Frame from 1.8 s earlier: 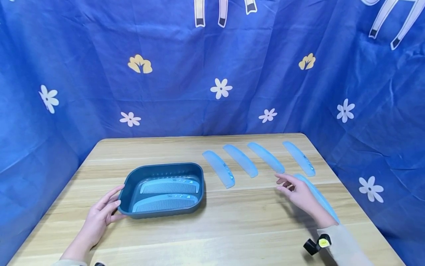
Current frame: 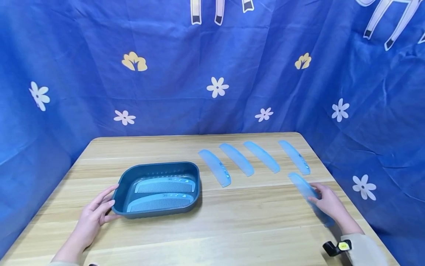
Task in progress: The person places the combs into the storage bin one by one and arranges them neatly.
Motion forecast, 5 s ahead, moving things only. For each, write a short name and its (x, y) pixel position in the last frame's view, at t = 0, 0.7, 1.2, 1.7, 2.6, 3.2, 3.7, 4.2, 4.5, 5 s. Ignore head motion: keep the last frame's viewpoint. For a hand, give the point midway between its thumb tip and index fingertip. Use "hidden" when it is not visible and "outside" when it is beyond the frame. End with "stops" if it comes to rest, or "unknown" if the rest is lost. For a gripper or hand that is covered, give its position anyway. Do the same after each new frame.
light blue plastic comb: (310, 198) (311, 199) (312, 199) (312, 198) (308, 192) (303, 189) (294, 187) (285, 184) (278, 182) (268, 182)
right hand: (299, 192) (300, 192) (302, 190) (303, 188) (299, 182) (294, 178) (286, 175) (276, 173) (269, 172) (255, 172)

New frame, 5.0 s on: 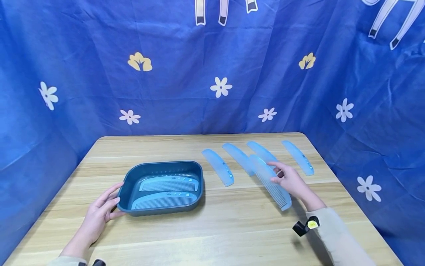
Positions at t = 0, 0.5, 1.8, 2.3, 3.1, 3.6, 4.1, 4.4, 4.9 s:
light blue plastic comb: (270, 181) (259, 178) (234, 173) (222, 171) (200, 171) (187, 168) (169, 170) (165, 180) (165, 190)
right hand: (258, 172) (246, 168) (220, 164) (209, 162) (186, 163) (173, 160) (156, 165) (153, 175) (150, 187)

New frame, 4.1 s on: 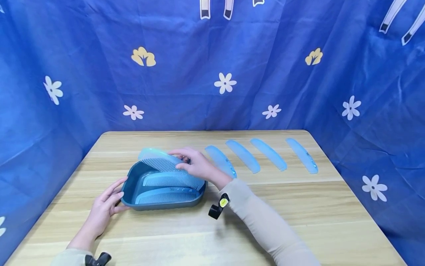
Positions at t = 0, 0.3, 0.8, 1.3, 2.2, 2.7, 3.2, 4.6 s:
light blue plastic comb: (172, 166) (168, 176) (168, 187) (165, 196) stops
right hand: (159, 161) (156, 171) (154, 183) (153, 191) (169, 173) (178, 164) (187, 160) (207, 155)

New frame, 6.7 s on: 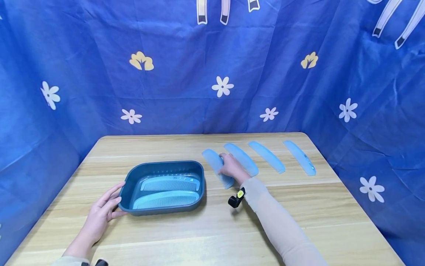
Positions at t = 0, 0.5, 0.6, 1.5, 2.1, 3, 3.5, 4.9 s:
light blue plastic comb: (218, 167) (217, 168) (216, 168) (216, 160) (213, 155) (203, 154) (196, 153) (169, 170)
right hand: (208, 164) (206, 162) (206, 161) (207, 153) (205, 149) (195, 149) (187, 149) (160, 165)

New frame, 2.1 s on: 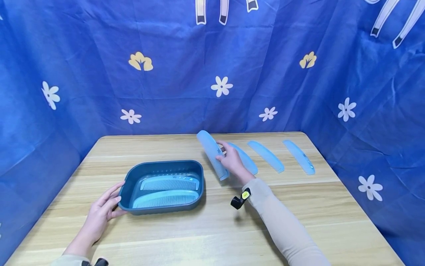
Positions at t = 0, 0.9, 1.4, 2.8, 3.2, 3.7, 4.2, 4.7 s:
light blue plastic comb: (212, 154) (203, 153) (195, 152) (168, 169) (169, 179) stops
right hand: (205, 149) (195, 148) (186, 148) (160, 165) (159, 174) (161, 174) (163, 168) (169, 163)

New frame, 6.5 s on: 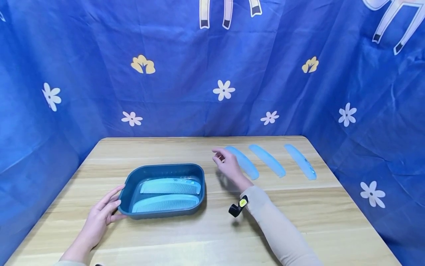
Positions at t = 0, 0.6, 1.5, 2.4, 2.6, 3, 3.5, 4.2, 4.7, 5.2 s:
right hand: (201, 155) (215, 155) (231, 156) (233, 156) (232, 158) (232, 158) (232, 158) (230, 155) (230, 153) (227, 153)

